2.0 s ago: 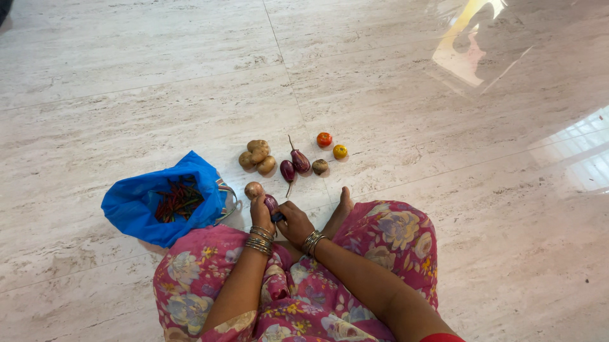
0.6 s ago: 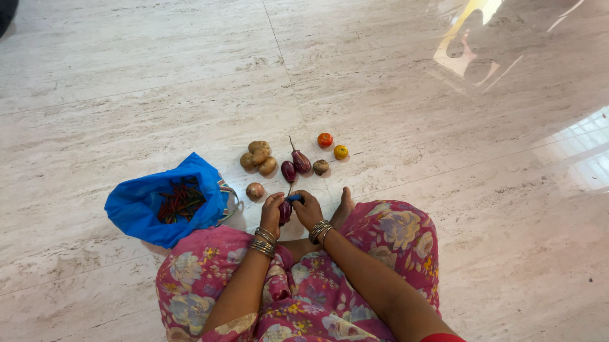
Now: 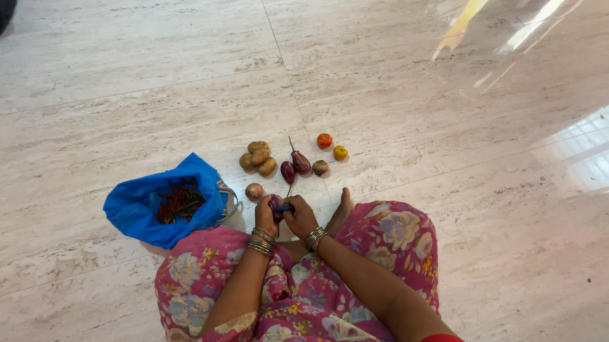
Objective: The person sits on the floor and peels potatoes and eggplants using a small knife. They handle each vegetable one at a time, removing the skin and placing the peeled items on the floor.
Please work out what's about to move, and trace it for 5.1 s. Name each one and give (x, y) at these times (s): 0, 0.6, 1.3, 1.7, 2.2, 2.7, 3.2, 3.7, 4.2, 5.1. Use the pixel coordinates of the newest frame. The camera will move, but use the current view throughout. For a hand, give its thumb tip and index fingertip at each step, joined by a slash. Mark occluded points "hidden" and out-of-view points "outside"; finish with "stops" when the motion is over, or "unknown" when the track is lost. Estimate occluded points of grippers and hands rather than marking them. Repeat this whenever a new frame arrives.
right hand: (286, 210)/(283, 202) (283, 216)/(275, 209) (287, 209)/(283, 202) (286, 212)/(280, 205) (285, 212)/(280, 204) (289, 205)/(286, 199) (281, 217)/(275, 209) (277, 220)/(275, 210) (287, 207)/(281, 202) (291, 203)/(287, 197)

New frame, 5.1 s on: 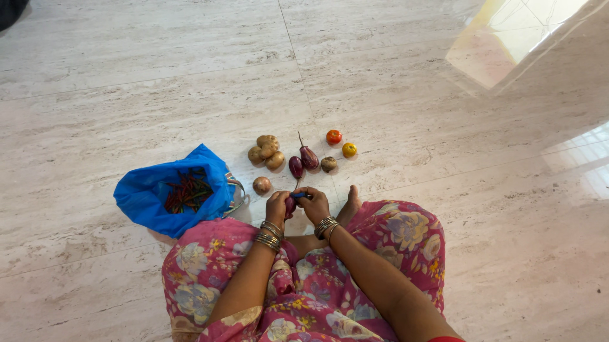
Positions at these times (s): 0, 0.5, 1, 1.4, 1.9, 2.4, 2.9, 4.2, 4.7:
small purple eggplant: (290, 205) (276, 200) (291, 205) (282, 200) (286, 202) (287, 206) (288, 208) (292, 213) (280, 201)
small blue-handled peeling knife: (299, 196) (282, 217) (299, 195) (286, 213) (293, 201) (293, 203) (294, 200) (295, 201) (287, 212)
left hand: (285, 192)/(289, 193) (267, 189)/(273, 192) (284, 191)/(289, 193) (275, 191)/(278, 195) (278, 189)/(282, 190) (281, 192)/(287, 191) (283, 192)/(287, 195) (286, 195)/(292, 195) (271, 188)/(277, 190)
right hand: (298, 198)/(294, 192) (285, 217)/(277, 211) (299, 197)/(295, 191) (287, 213)/(282, 207) (295, 205)/(290, 198) (295, 204)/(290, 198) (295, 203)/(291, 197) (296, 202)/(292, 198) (290, 214)/(282, 208)

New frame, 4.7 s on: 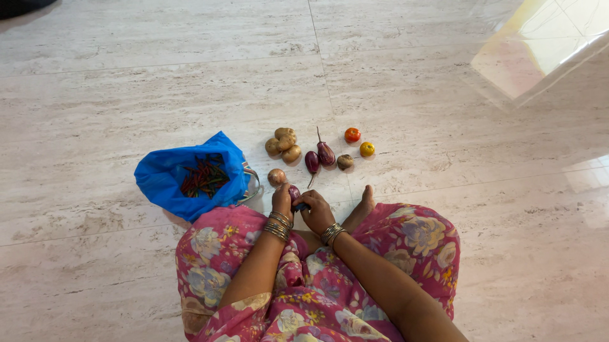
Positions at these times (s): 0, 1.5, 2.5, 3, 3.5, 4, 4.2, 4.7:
small purple eggplant: (294, 196) (305, 200) (306, 198) (295, 191) (306, 199) (296, 194) (294, 193) (302, 202)
small blue-handled peeling knife: (301, 207) (315, 188) (318, 188) (299, 205) (317, 190) (299, 207) (299, 208) (312, 195)
left hand: (286, 182)/(292, 184) (300, 187)/(303, 187) (301, 186)/(307, 184) (287, 183)/(293, 180) (303, 185)/(307, 189) (289, 184)/(293, 183) (288, 184)/(291, 181) (297, 186)/(303, 188)
right hand: (304, 209)/(297, 203) (312, 193)/(312, 182) (317, 191)/(315, 184) (305, 208)/(295, 200) (317, 194)/(313, 187) (306, 209)/(296, 200) (304, 208)/(295, 202) (313, 197)/(307, 190)

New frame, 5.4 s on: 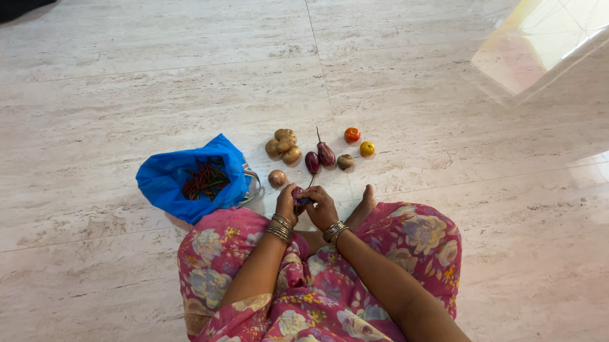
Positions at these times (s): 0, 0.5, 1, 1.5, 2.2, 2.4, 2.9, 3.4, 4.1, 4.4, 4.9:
small purple eggplant: (298, 197) (298, 197) (301, 196) (299, 194) (308, 198) (302, 193) (304, 193) (300, 188) (314, 191) (302, 183) (309, 183)
small blue-handled peeling knife: (304, 201) (305, 201) (308, 198) (303, 202) (317, 187) (307, 195) (313, 191) (303, 199) (323, 179) (307, 195) (318, 185)
left hand: (293, 183)/(296, 187) (291, 184)/(296, 184) (294, 184)/(300, 185) (291, 182)/(297, 182) (303, 184)/(309, 184) (295, 181)/(302, 179) (298, 183)/(302, 176) (294, 182)/(298, 176) (313, 186)/(313, 175) (298, 179)/(298, 170) (302, 181)/(305, 169)
right hand: (307, 202)/(300, 196) (310, 202)/(301, 196) (310, 201)/(302, 194) (308, 203)/(299, 196) (317, 190)/(312, 182) (312, 198)/(304, 190) (314, 193)/(309, 187) (311, 200)/(299, 192) (323, 182)/(322, 175) (312, 195)/(304, 190) (319, 188)/(317, 179)

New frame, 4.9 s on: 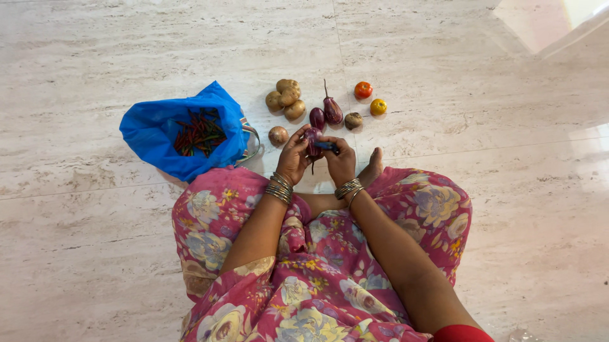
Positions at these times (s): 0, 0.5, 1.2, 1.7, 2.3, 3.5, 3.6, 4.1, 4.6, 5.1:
small blue-handled peeling knife: (324, 145) (321, 148) (336, 138) (318, 151) (324, 145) (324, 146) (330, 144) (323, 148) (335, 144) (314, 147)
left hand: (307, 140)/(309, 127) (308, 140)/(309, 128) (316, 146)/(318, 130) (306, 140)/(302, 127) (319, 149)/(315, 134) (306, 139)/(303, 130) (309, 142)/(307, 130) (313, 146)/(310, 133) stops
right hand: (324, 149)/(323, 139) (326, 151)/(319, 140) (336, 141)/(332, 132) (320, 151)/(315, 144) (329, 148)/(323, 141) (324, 149)/(321, 141) (329, 147)/(326, 139) (326, 151)/(321, 143) (332, 147)/(330, 142) (322, 155)/(314, 140)

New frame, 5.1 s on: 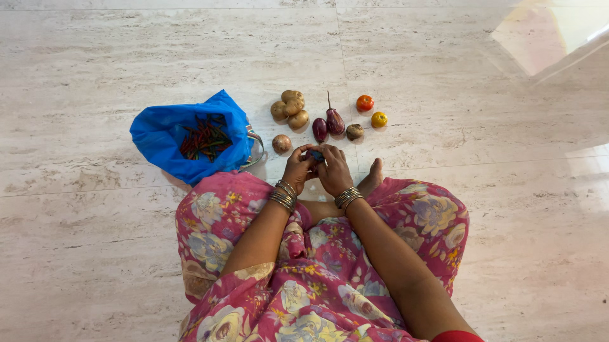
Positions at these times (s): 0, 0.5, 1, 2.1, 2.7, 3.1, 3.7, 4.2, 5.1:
small purple eggplant: (312, 159) (315, 159) (307, 153) (308, 151) (323, 162) (311, 152) (323, 164) (312, 153) (310, 149)
small blue-handled peeling knife: (317, 155) (327, 150) (319, 160) (314, 163) (330, 150) (320, 157) (329, 151) (323, 154) (324, 157)
right hand: (324, 163)/(317, 148) (328, 155)/(326, 145) (322, 160)/(316, 154) (318, 161)/(314, 154) (335, 149)/(331, 144) (321, 156)/(318, 150) (333, 150)/(331, 145) (325, 156)/(324, 150) (322, 156)/(322, 149)

